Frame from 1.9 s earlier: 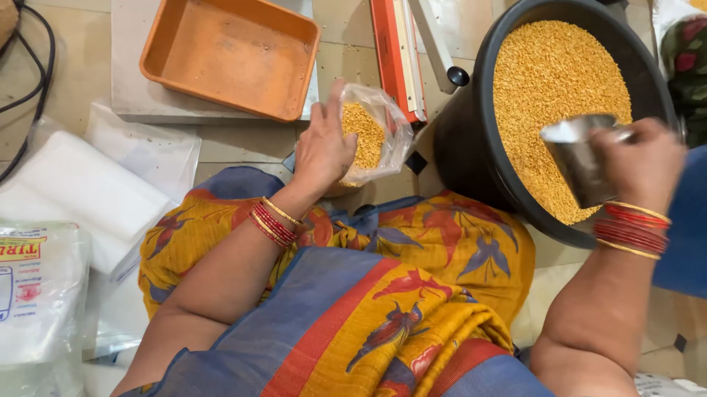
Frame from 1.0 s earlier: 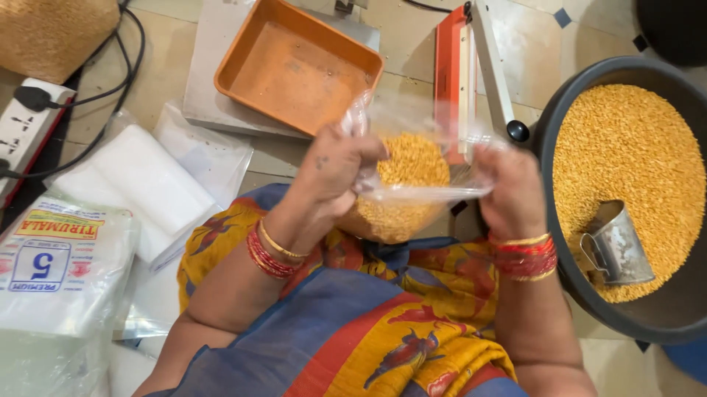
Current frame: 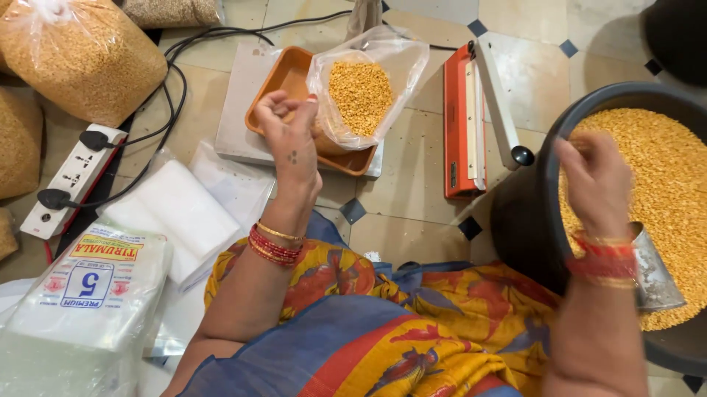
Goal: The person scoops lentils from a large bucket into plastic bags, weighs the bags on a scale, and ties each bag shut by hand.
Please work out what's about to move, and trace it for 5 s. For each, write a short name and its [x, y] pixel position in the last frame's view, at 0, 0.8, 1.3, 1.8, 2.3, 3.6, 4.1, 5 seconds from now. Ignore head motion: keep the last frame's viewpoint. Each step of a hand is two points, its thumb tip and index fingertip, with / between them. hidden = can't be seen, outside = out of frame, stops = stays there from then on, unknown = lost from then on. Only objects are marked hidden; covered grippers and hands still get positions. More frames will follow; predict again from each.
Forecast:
steel scoop with handle: [654, 273] [636, 257] [655, 224] [464, 140] [414, 122] [613, 286] stops
left hand: [312, 100]/[291, 95] [270, 98]/[247, 88] [249, 92]/[231, 85] [254, 94]/[241, 88] [240, 92]/[228, 87] stops
right hand: [561, 144]/[573, 145] [593, 253]/[612, 251] outside [529, 88]/[533, 90] [429, 79]/[450, 75] [597, 218]/[597, 218] [633, 124]/[652, 150] [588, 228]/[586, 223]

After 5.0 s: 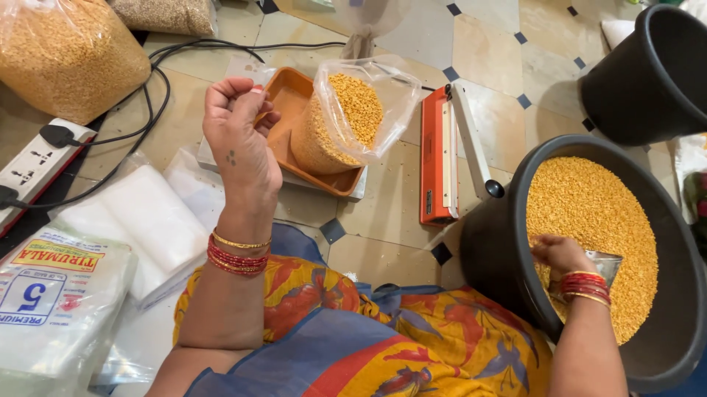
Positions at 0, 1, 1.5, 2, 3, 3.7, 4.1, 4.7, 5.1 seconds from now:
clear plastic bag of lentils: [346, 119] [346, 119] [346, 119] [346, 119] [354, 111] [371, 113] [440, 247] [431, 266] [445, 271]
left hand: [254, 90]/[245, 85] [245, 89]/[237, 86] [255, 88]/[247, 85] [233, 87]/[224, 84] [367, 107]/[324, 90] [343, 113]/[328, 114] [423, 201]/[412, 192] [378, 226]/[368, 238] [414, 276]/[423, 247]
right hand: [536, 248]/[534, 244] [593, 156]/[590, 149] [539, 244]/[541, 237] [594, 225]/[586, 217] [397, 95]/[417, 85] [448, 95]/[469, 91] [507, 220]/[525, 223] [500, 275]/[516, 285] [463, 309]/[477, 262]

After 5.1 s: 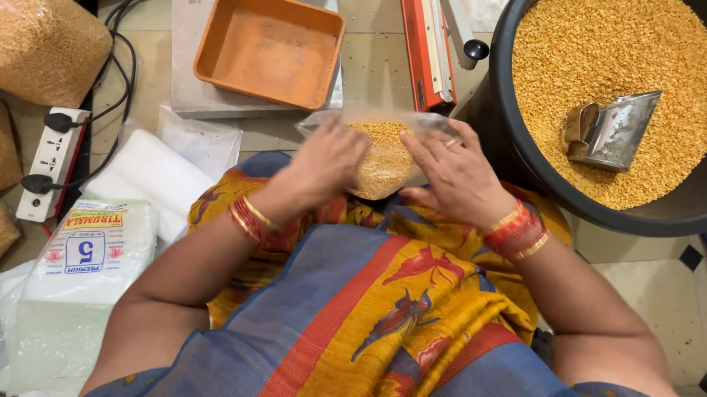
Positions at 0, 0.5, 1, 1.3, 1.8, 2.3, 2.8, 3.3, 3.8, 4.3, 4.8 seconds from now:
clear plastic bag of lentils: [381, 157] [376, 161] [375, 168] [374, 172] [370, 166] [376, 178] [378, 181] [375, 182] [375, 183] [375, 184] [366, 181]
left hand: [363, 169]/[366, 139] [333, 158]/[329, 146] [344, 164]/[340, 183] [342, 162]/[353, 170] [395, 159]/[401, 177] [390, 210]/[387, 202] [386, 193]/[389, 189] [380, 180]/[382, 167] [386, 182]/[390, 161] [384, 182]/[383, 178] [386, 176]/[391, 184]
right hand: [405, 190]/[408, 139] [422, 169]/[428, 159] [414, 176]/[423, 174] [399, 197]/[409, 213] [368, 217]/[374, 210] [393, 207]/[386, 208] [401, 189]/[398, 187] [387, 147]/[393, 156] [388, 154]/[390, 161] [394, 191]/[380, 151] [392, 169]/[393, 147]

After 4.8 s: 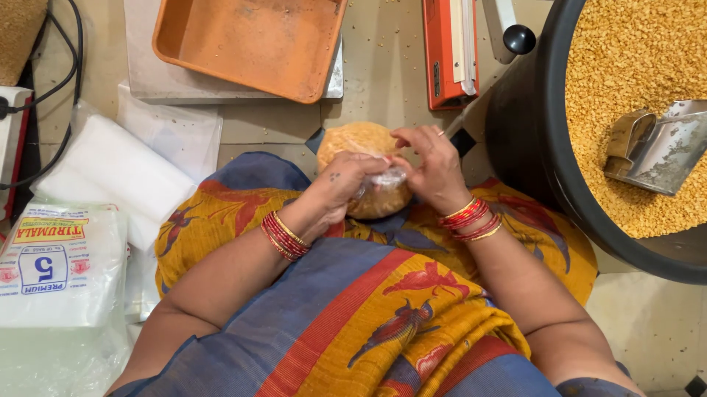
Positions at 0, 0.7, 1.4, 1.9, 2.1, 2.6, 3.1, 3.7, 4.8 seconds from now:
clear plastic bag of lentils: [365, 169] [359, 164] [371, 157] [367, 166] [369, 165] [374, 174] [380, 176] [377, 169] [374, 170]
left hand: [387, 164]/[393, 172] [374, 145]/[372, 157] [352, 158]/[345, 141] [364, 178]/[348, 187] [370, 142]/[366, 158] [392, 139]/[382, 162] [381, 164]/[384, 154] [384, 165]/[392, 148] [370, 160]/[372, 169]
right hand: [394, 156]/[396, 133] [389, 137]/[401, 155] [410, 121]/[417, 144] [415, 141]/[413, 163] [405, 160]/[402, 167] [376, 182]/[378, 179] [390, 134]/[390, 135] [386, 125]/[391, 154] [364, 182]/[385, 188]

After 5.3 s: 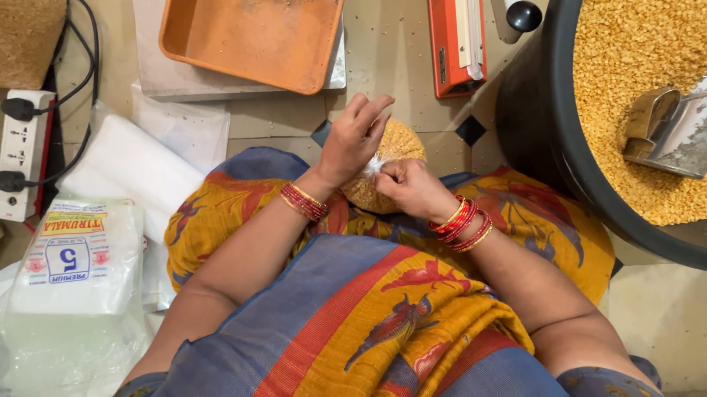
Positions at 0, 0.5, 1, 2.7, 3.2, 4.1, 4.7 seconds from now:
Tirumala 5 printed packet of bags: [73, 278] [73, 278] [73, 278] [73, 278] [73, 278] [68, 235] [129, 139]
left hand: [387, 118]/[388, 100] [373, 130]/[388, 108] [331, 115]/[332, 125] outside [166, 192]/[144, 181] [115, 246]/[117, 246] [168, 206]/[150, 180]
right hand: [375, 179]/[394, 195] [376, 191]/[389, 199] [441, 115]/[438, 118] unknown

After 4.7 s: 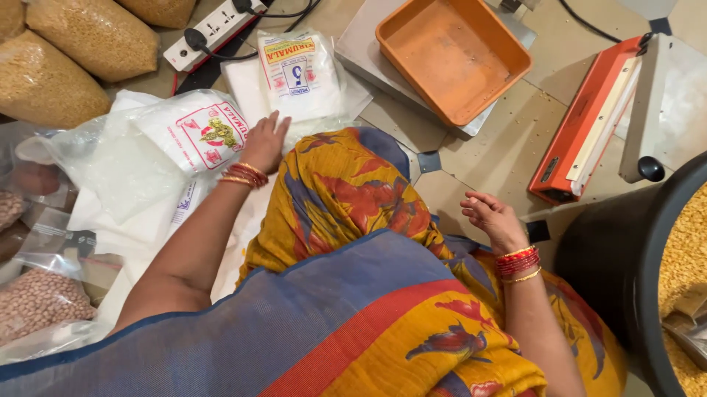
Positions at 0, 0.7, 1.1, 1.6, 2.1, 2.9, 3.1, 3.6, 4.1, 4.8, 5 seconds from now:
Tirumala 5 printed packet of bags: [300, 79] [328, 84] [459, 208] [511, 255] [496, 278] [463, 214] [464, 218] [482, 223] [492, 242] [451, 214] [421, 175]
plain translucent empty plastic bags: hidden hidden hidden hidden hidden hidden hidden hidden hidden [606, 275] [640, 237]
left hand: [281, 144]/[287, 117] [331, 76]/[336, 65] [459, 181]/[472, 169] [521, 215]/[516, 206] [528, 244]/[511, 238] [530, 300]/[526, 286] [531, 303]/[522, 289] [535, 316]/[532, 304] [527, 312]/[533, 295] [444, 199]/[455, 192] [418, 161]/[420, 156]
right hand: [474, 200]/[467, 195] [476, 200]/[468, 189] [451, 233]/[482, 196] [559, 287]/[557, 264] [514, 280]/[497, 271] [478, 227]/[462, 216] [479, 229]/[457, 218] [459, 239]/[457, 219] [451, 250]/[451, 225] [688, 299]/[692, 282] outside

